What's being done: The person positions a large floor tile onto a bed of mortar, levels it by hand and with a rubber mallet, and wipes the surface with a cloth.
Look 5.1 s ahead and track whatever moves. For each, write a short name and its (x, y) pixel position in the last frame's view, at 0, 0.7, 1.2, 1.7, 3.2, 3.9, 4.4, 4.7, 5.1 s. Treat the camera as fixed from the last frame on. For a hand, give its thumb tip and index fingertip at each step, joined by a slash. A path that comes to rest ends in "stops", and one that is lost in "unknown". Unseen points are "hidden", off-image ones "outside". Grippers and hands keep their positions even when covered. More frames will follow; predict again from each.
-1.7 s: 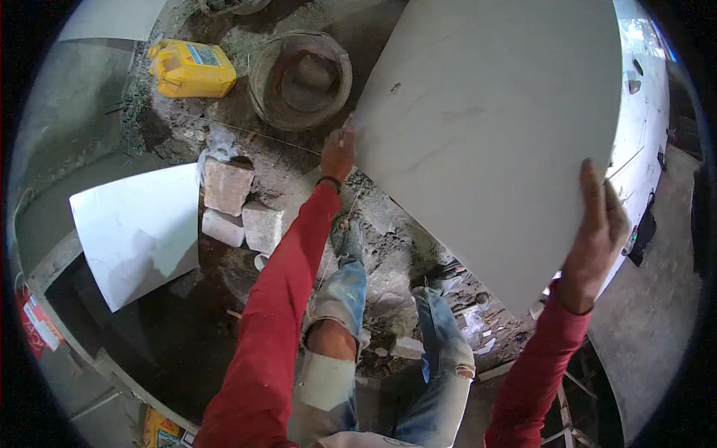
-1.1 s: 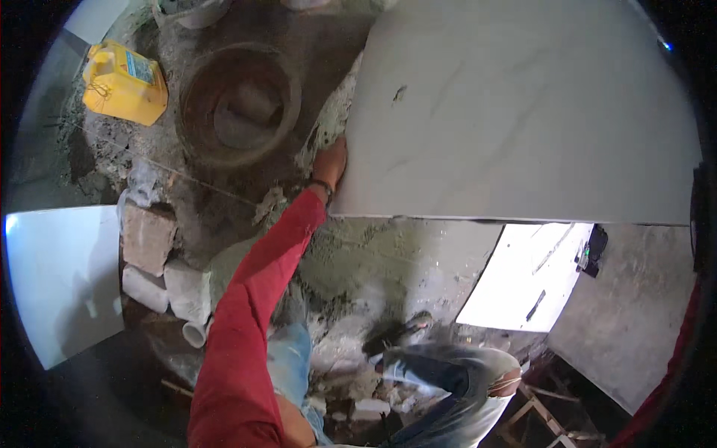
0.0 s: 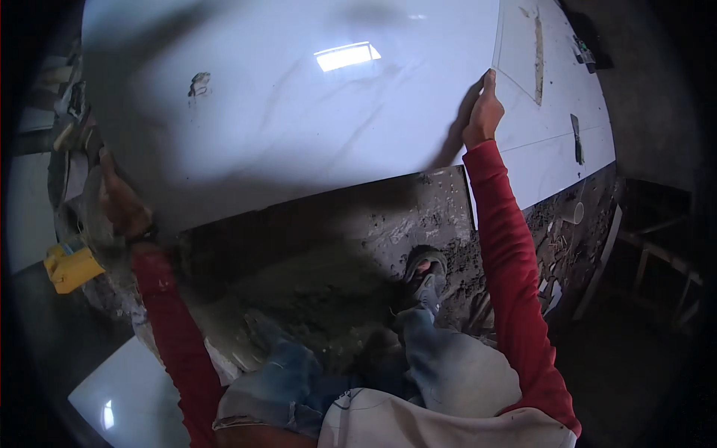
large white marble-look floor tile: (303, 84) (304, 131) (312, 138) (321, 141) (327, 127) (313, 141) (324, 142) stops
left hand: (106, 151)/(114, 146) (136, 169)/(130, 164) (158, 168)/(158, 164) (177, 188)/(187, 207) (204, 258)/(213, 261) (210, 251)/(216, 263) (211, 246)/(214, 260) (211, 240)/(210, 261) (211, 234)/(211, 257)
right hand: (492, 72)/(475, 82) (480, 80)/(464, 84) (485, 97)/(471, 95) (501, 117)/(492, 111) (466, 167)/(462, 180) (470, 167)/(467, 172) (464, 153)/(466, 153) (525, 140)/(523, 169) (534, 289)/(528, 298)

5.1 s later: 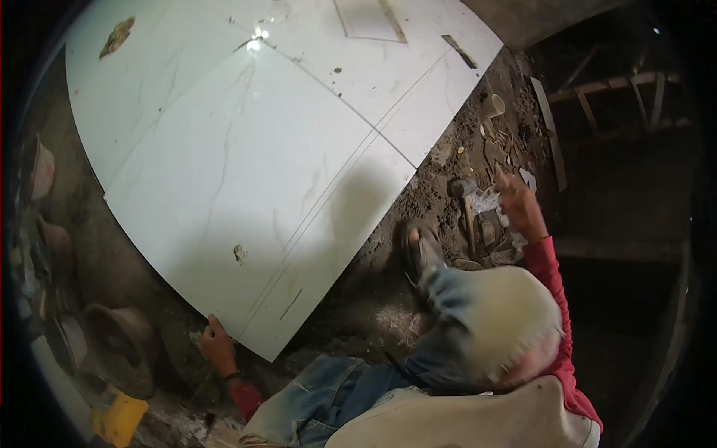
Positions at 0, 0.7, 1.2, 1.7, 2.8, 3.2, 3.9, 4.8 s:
large white marble-look floor tile: (255, 185) (234, 184) (244, 181) (241, 184) (248, 181) stops
left hand: (210, 316)/(222, 337) (204, 321)/(204, 344) (215, 320)/(223, 347) (223, 317)/(224, 341) (224, 326)/(212, 320) (226, 307)/(209, 302) (180, 157)/(150, 155) (199, 170)/(165, 162)
right hand: (499, 181)/(501, 193) (338, 202)/(332, 180) (252, 131)/(264, 93) (256, 116)/(271, 81) (168, 131)/(171, 99) (95, 228)/(102, 206) (103, 145)/(104, 129) (123, 50)/(128, 26)

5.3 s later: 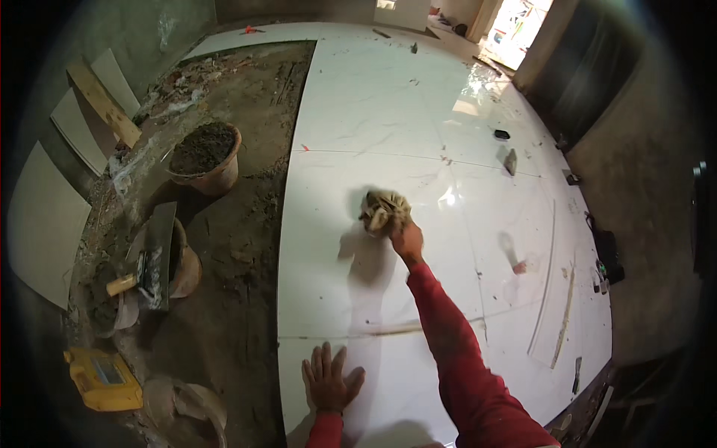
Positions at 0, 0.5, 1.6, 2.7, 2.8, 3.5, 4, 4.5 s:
crumpled brown cloth: (384, 211) (469, 402) (494, 420) (549, 401) stops
clear plastic cup of red spacers: (524, 265) (524, 265) (524, 265) (524, 265) (524, 265) (524, 265) (525, 285) (510, 367)
left hand: (362, 372)/(343, 351) (363, 373)/(345, 345) outside outside outside (467, 384)/(465, 364) (467, 384)/(465, 364) (472, 387)/(469, 365)
right hand: (393, 217)/(398, 216) (513, 408)/(504, 385) (501, 431)/(512, 424) outside outside (528, 323)/(536, 318) (526, 285)/(526, 287) (515, 368)/(515, 366)

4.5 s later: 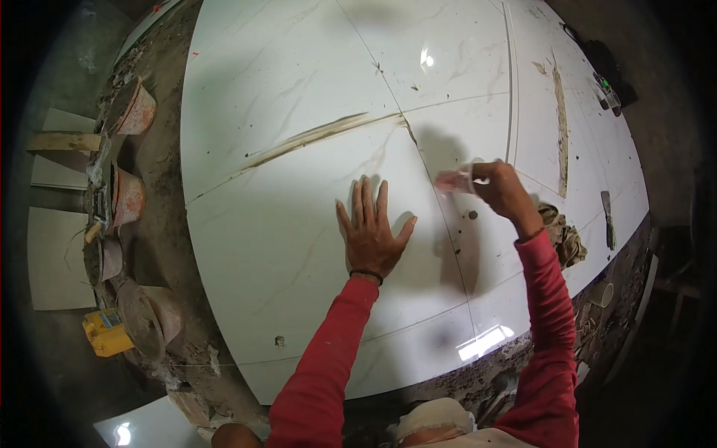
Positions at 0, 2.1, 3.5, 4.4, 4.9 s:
clear plastic cup of red spacers: (459, 180) (420, 342) (296, 243) (309, 244) (309, 244)
left hand: (410, 220)/(385, 184) (419, 325)/(420, 312) (312, 239)/(287, 234) (321, 243)/(304, 232) (323, 239)/(299, 231)
right hand: (470, 182)/(470, 180) (424, 333)/(421, 324) (416, 128)/(421, 128) (320, 243)/(315, 237) (374, 150)/(362, 144)

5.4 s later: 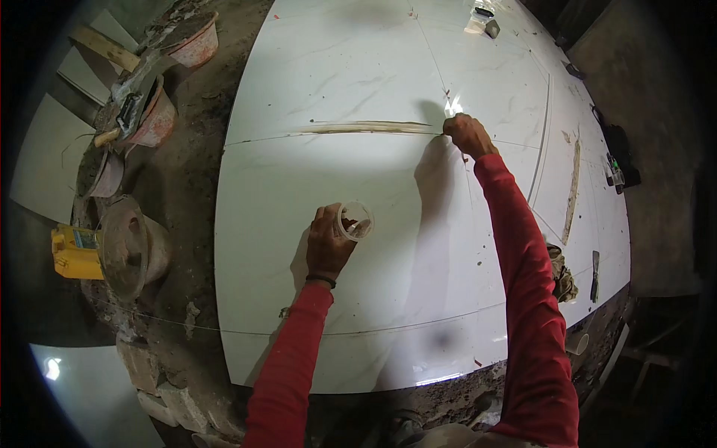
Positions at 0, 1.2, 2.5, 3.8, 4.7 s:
clear plastic cup of red spacers: (354, 222) (339, 217) (292, 234) (522, 244) (522, 244)
rubber mallet with wooden handle: hidden hidden hidden (464, 404) (500, 259)
left hand: (358, 223)/(339, 207) (359, 214)/(336, 198) (319, 232)/(296, 220) (480, 249)/(473, 213) (329, 378)/(319, 328)
right hand: (451, 129)/(447, 129) (356, 201)/(354, 194) (263, 127)/(265, 127) (448, 424)/(462, 423) (494, 344)/(496, 332)

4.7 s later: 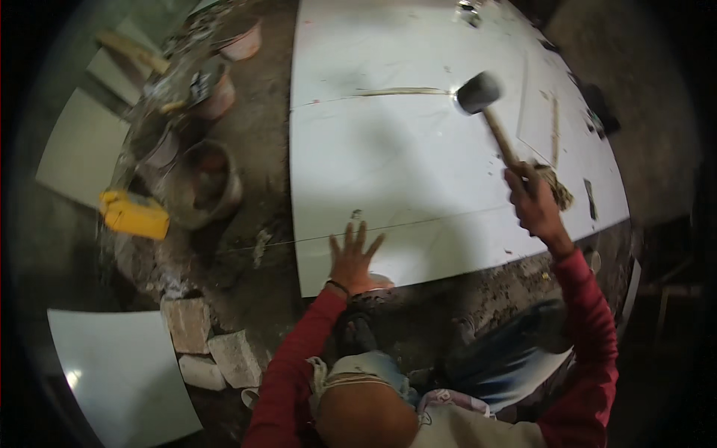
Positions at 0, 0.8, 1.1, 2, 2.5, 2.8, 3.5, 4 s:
rubber mallet with wooden handle: (494, 125) (401, 136) (419, 141) (457, 115) (470, 131) (473, 131) (469, 151) (470, 181)
left hand: (390, 285)/(381, 234) (398, 243)/(379, 205) (411, 228)/(390, 192) (408, 223)/(388, 187) (436, 235)/(422, 198) (435, 237)/(419, 199) (434, 234)/(418, 195) (426, 226)/(416, 195)
right hand: (509, 178)/(509, 180) (396, 169)/(404, 174) (419, 163)/(426, 168) (450, 148)/(457, 156) (464, 164)/(468, 173) (461, 168)/(466, 177) (461, 175)/(467, 184) (460, 207)/(465, 217)

